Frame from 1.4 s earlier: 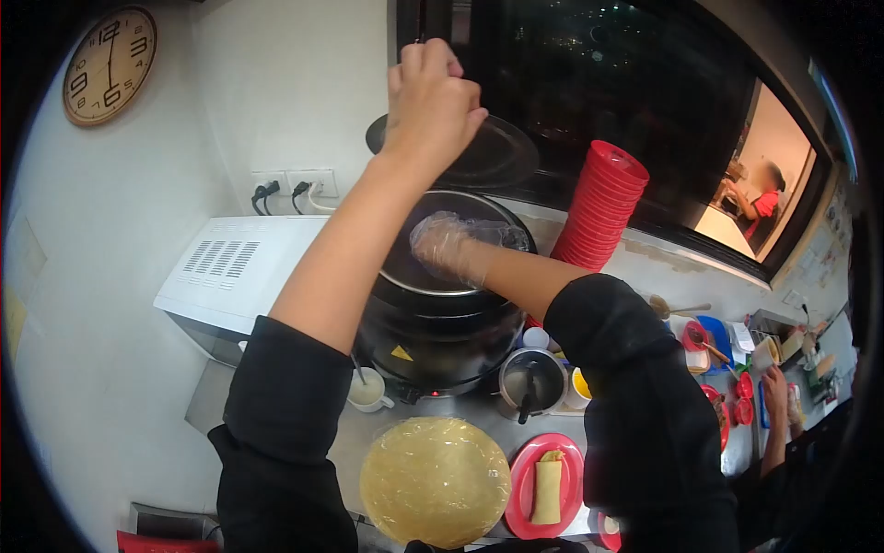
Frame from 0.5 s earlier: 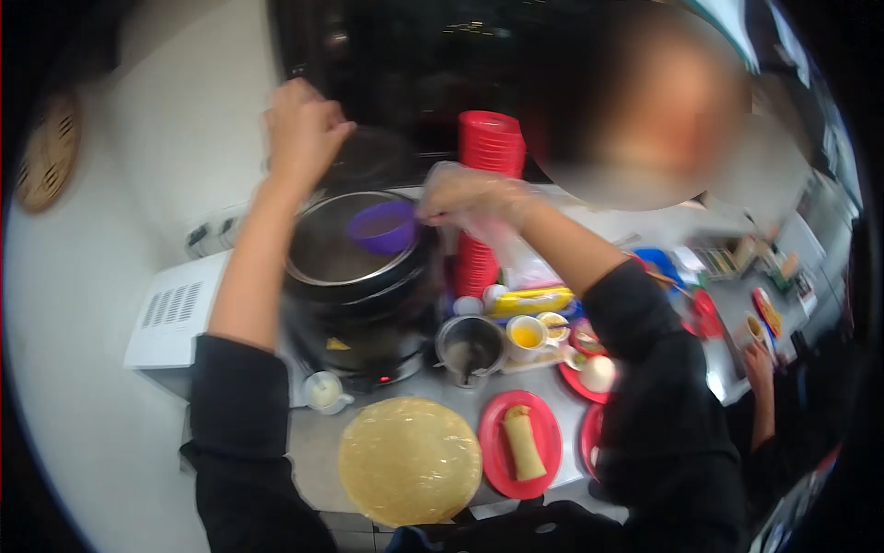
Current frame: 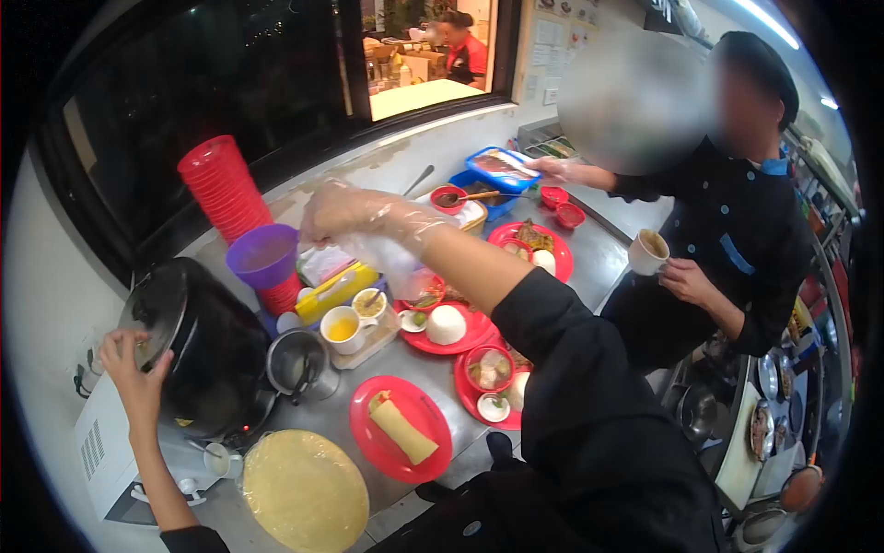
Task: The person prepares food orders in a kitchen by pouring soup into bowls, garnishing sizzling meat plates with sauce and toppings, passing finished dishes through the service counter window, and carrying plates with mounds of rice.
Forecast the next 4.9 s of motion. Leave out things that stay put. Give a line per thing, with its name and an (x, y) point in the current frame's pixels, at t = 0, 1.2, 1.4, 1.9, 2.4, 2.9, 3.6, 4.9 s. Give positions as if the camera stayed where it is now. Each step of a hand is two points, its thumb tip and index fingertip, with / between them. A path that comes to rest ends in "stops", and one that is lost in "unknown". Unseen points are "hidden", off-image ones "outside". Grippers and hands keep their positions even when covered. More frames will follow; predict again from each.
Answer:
purple ladle: (264, 256) (559, 183) (563, 186) (569, 180) (568, 179) (532, 152) (296, 355) (296, 355)
left hand: (156, 351)/(138, 337) (552, 326)/(539, 316) (552, 320)/(540, 309) (552, 313)/(541, 302) (548, 326)/(536, 315) (533, 373)/(518, 365) (530, 356)/(516, 340) (450, 120)/(446, 108)
right hand: (326, 238)/(325, 235) (580, 185)/(582, 187) (583, 190)/(584, 191) (589, 184)/(587, 186) (585, 182)/(586, 182) (554, 169)/(552, 166) (504, 245)/(497, 214) (571, 190)/(566, 170)

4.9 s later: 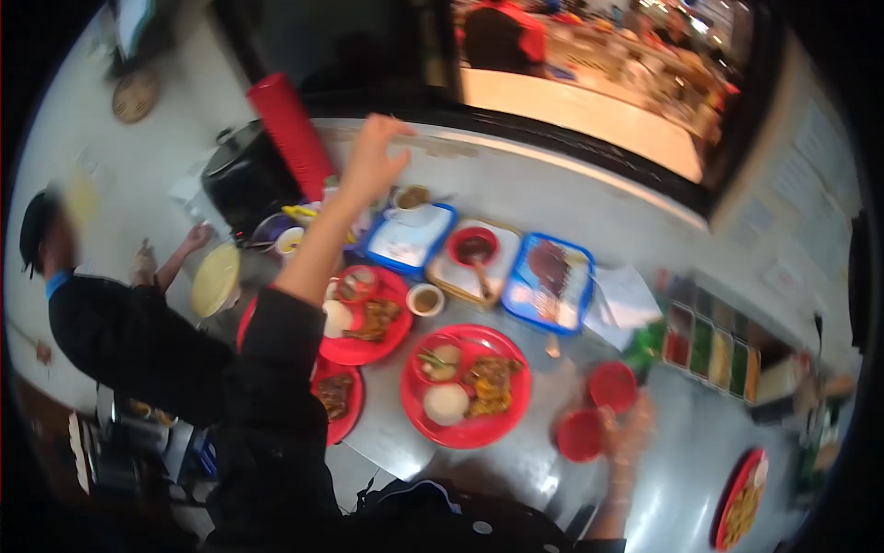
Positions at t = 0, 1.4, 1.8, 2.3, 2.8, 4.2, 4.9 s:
small red bowl: (612, 387) (608, 380) (609, 382) (608, 381) (640, 376) stops
small red bowl: hidden (225, 119) (238, 200) (418, 304) (579, 382) (618, 382) (618, 383)
left hand: (404, 148)/(412, 128) (239, 105)/(225, 119) (253, 190)/(231, 206) (428, 347)/(417, 254) (572, 408)/(584, 340) (616, 412)/(625, 346) (616, 412)/(625, 342)
right hand: (602, 412)/(639, 386) (588, 388)/(621, 360) (592, 390)/(623, 361) (589, 394)/(624, 362) (626, 396)/(663, 355) (634, 410)/(662, 344) (646, 385)/(658, 334)

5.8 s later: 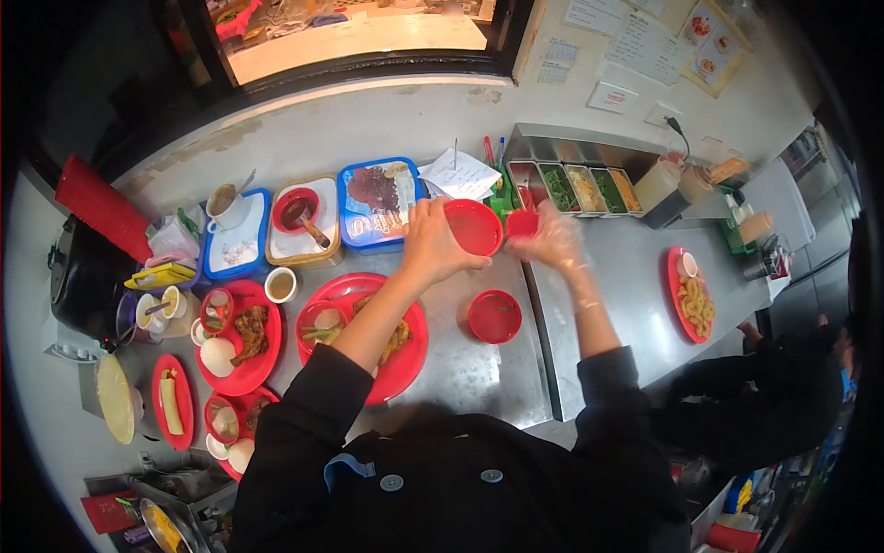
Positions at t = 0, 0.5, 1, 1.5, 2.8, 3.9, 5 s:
small red bowl: (522, 228) (500, 247) stops
small red bowl: (493, 317) (484, 319) (492, 295) (453, 41) (412, 31) stops
small red bowl: (470, 229) (400, 141) (348, 55) (337, 25) (345, 38) stops
red oval plate of fried rings: (691, 294) (691, 294) (691, 294) hidden (693, 295) (608, 270) (608, 270)
handwritten paper order slip: hidden hidden hidden hidden hidden (343, 103) (687, 412)
left hand: (482, 257)/(446, 195) (420, 168)/(369, 115) (365, 58)/(322, 46) (354, 23)/(323, 26) (513, 236)/(513, 174) (334, 126)/(312, 127) (689, 377)/(685, 376)
right hand: (511, 239)/(537, 209) (479, 337)/(476, 283) (494, 315)/(490, 270) (447, 44)/(453, 30) (672, 296)/(677, 311) (623, 315)/(619, 315) (695, 429)/(694, 420)

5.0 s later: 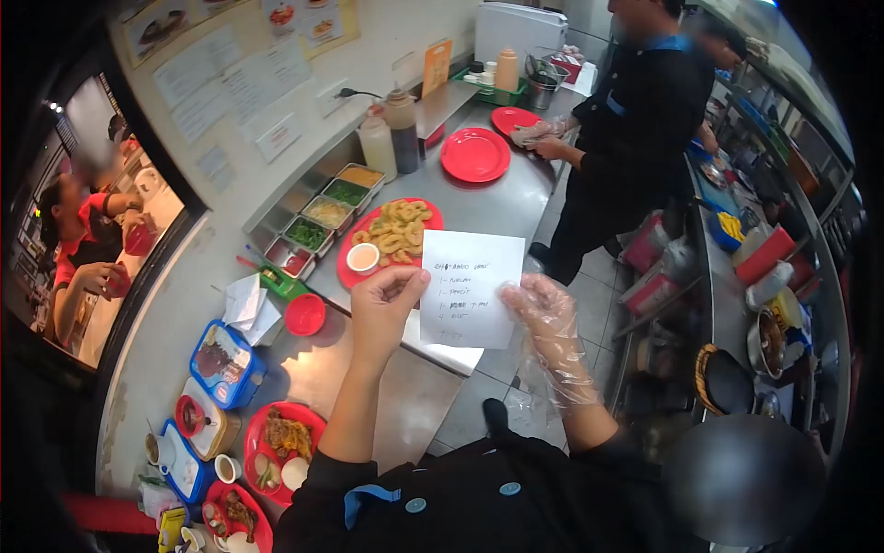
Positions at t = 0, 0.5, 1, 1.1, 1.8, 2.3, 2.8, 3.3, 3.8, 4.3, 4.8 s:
handwritten paper order slip: (471, 289) (628, 215) (593, 78) (577, 44) outside hidden hidden hidden hidden hidden hidden
left hand: (424, 271)/(428, 271) (603, 196)/(595, 181) (574, 77)/(571, 59) (556, 41)/(554, 25) outside unknown
right hand: (505, 288)/(503, 280) (646, 219)/(644, 218) (622, 199)/(614, 202) (606, 207)/(599, 212) (532, 210)/(526, 211) (519, 155)/(513, 151) (529, 114)/(507, 116) (527, 126)/(510, 119) (579, 125)/(573, 114) (596, 294)/(593, 300) (712, 441)/(706, 443)

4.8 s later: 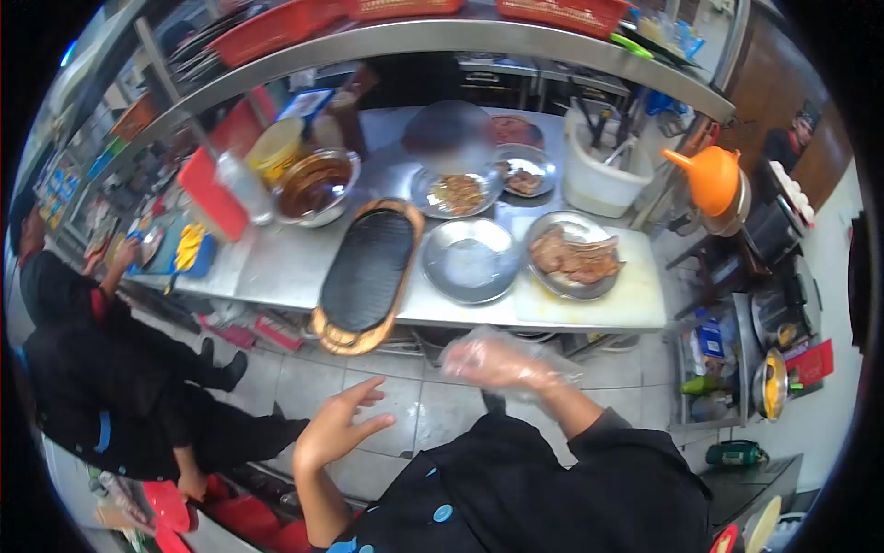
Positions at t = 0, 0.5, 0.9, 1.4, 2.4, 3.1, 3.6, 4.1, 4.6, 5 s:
round metal plate: (572, 256) (572, 256) (581, 260) (548, 253) (327, 348) (321, 382) (353, 351) (371, 337) (368, 341) (400, 309)
cooked pork chop: (573, 257) (573, 257) (581, 261) (548, 258) (361, 271) stops
metal tongs: hidden (625, 141) (616, 158) (621, 188) (415, 251) (405, 253) (403, 237) (410, 236) (411, 238) (430, 207)
left hand: (394, 415)/(382, 375) (556, 279)/(556, 288) (544, 249)/(534, 248) (499, 250)/(495, 258) (291, 391)/(300, 395) (293, 435)/(300, 432) (314, 402)/(322, 404) (327, 388)/(336, 389) (326, 390)/(333, 391) (348, 353)/(355, 353)
right hand: (455, 366)/(457, 362) (617, 155)/(618, 155) (617, 142)/(618, 140) (625, 209)/(629, 194) (424, 257)/(432, 261) (421, 260)/(434, 261) (427, 239)/(430, 231) (435, 235)/(439, 226) (434, 245)/(447, 240) (462, 221)/(475, 207)

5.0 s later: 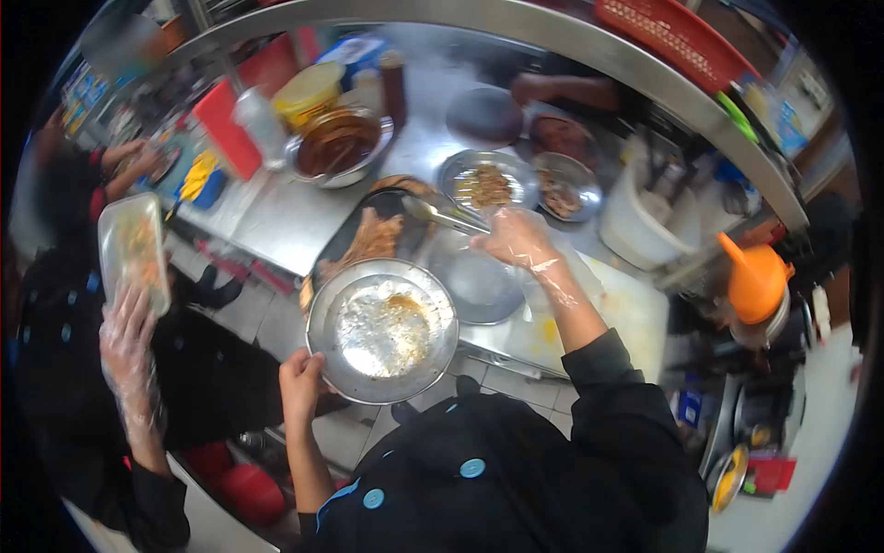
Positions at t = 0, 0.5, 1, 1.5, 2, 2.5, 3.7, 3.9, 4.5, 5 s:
round metal plate: (383, 330) (611, 324) (599, 320) stops
metal tongs: (449, 217) (687, 213) hidden hidden hidden hidden hidden hidden hidden hidden
small white cup of gravy: hidden hidden hidden outside outside outside (440, 253) (420, 240) (411, 201) (409, 208)
left hand: (322, 351)/(329, 351) (567, 331)/(564, 330) (491, 366)/(487, 352) (452, 545)/(461, 536) outside outside (449, 274)/(410, 244) (432, 259)/(395, 235) (428, 209)/(390, 194) (460, 329)/(429, 306)
right hand: (479, 242)/(499, 228) (692, 210)/(695, 212) (597, 194)/(598, 162) outside/(320, 544) outside outside (430, 210)/(420, 212) (431, 192)/(417, 191) (451, 166)/(440, 164) (385, 185)/(387, 186)

